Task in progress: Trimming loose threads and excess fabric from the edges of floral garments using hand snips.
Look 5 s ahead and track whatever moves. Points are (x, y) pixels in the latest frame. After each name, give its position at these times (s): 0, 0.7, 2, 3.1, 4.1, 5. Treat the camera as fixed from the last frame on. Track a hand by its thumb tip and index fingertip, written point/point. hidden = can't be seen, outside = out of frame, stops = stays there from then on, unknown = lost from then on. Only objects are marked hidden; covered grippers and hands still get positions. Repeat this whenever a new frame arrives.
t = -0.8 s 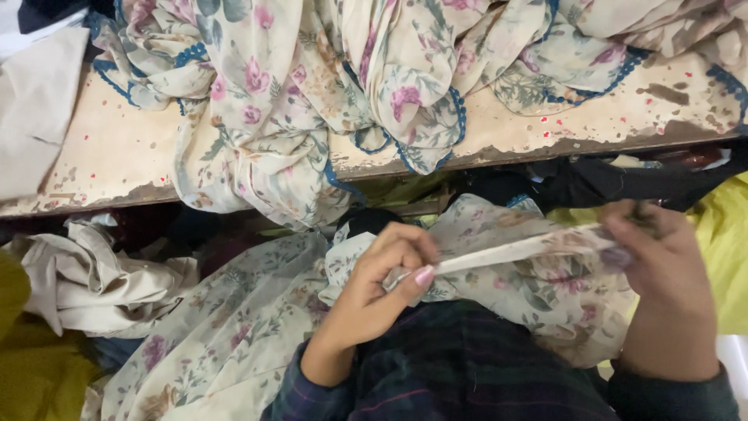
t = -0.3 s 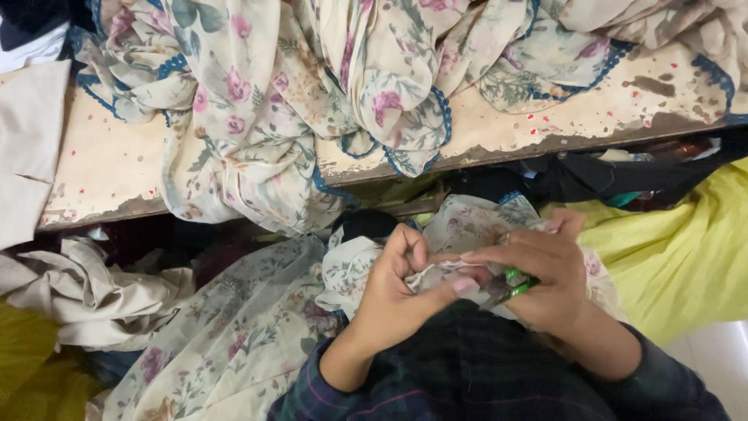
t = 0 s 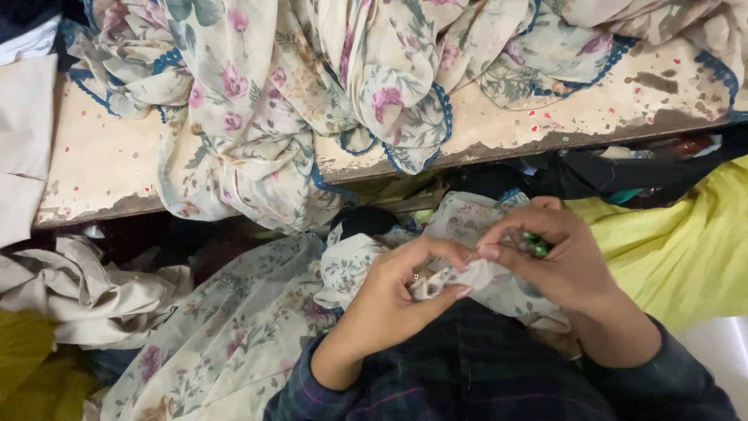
green-handled thread snips: (532, 244) (542, 238) (509, 252) (584, 262) (580, 229) (521, 265)
cream floral garment with blue trim: (470, 271) (483, 261) (465, 269) (465, 274) (499, 256) (469, 247)
left hand: (467, 288)/(463, 263) (461, 288)/(475, 237) (460, 294)/(462, 215) (321, 276)/(325, 294) (463, 273)/(424, 268) (471, 286)/(434, 270)
right hand: (481, 252)/(483, 246) (520, 249)/(500, 222) (483, 275)/(464, 253) (553, 271)/(545, 251) (547, 228)/(542, 209) (492, 264)/(481, 268)

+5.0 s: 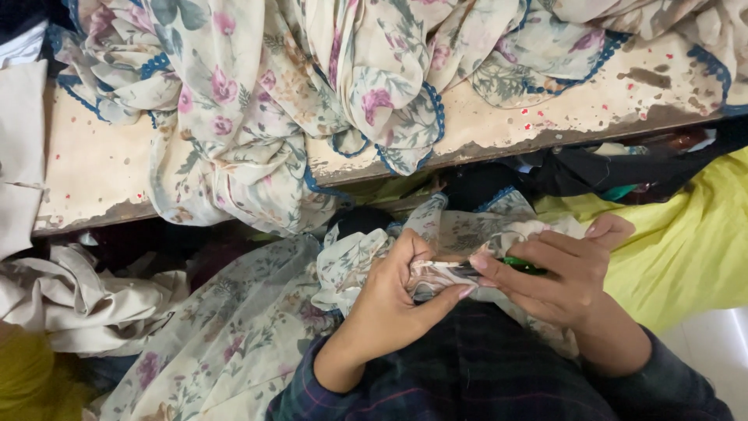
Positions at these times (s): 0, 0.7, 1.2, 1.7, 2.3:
green-handled thread snips: (514, 265) (578, 250) (526, 262) (532, 242) (507, 259)
cream floral garment with blue trim: (462, 248) (481, 262) (463, 270) (477, 272) (455, 269)
left hand: (464, 288)/(427, 273) (465, 292)/(430, 278) (470, 296)/(446, 275) (473, 310)/(473, 222) (454, 300)/(445, 216)
right hand: (485, 265)/(474, 269) (509, 258)/(507, 251) (481, 256)/(479, 257) (518, 252)/(494, 230) (486, 297)/(467, 262)

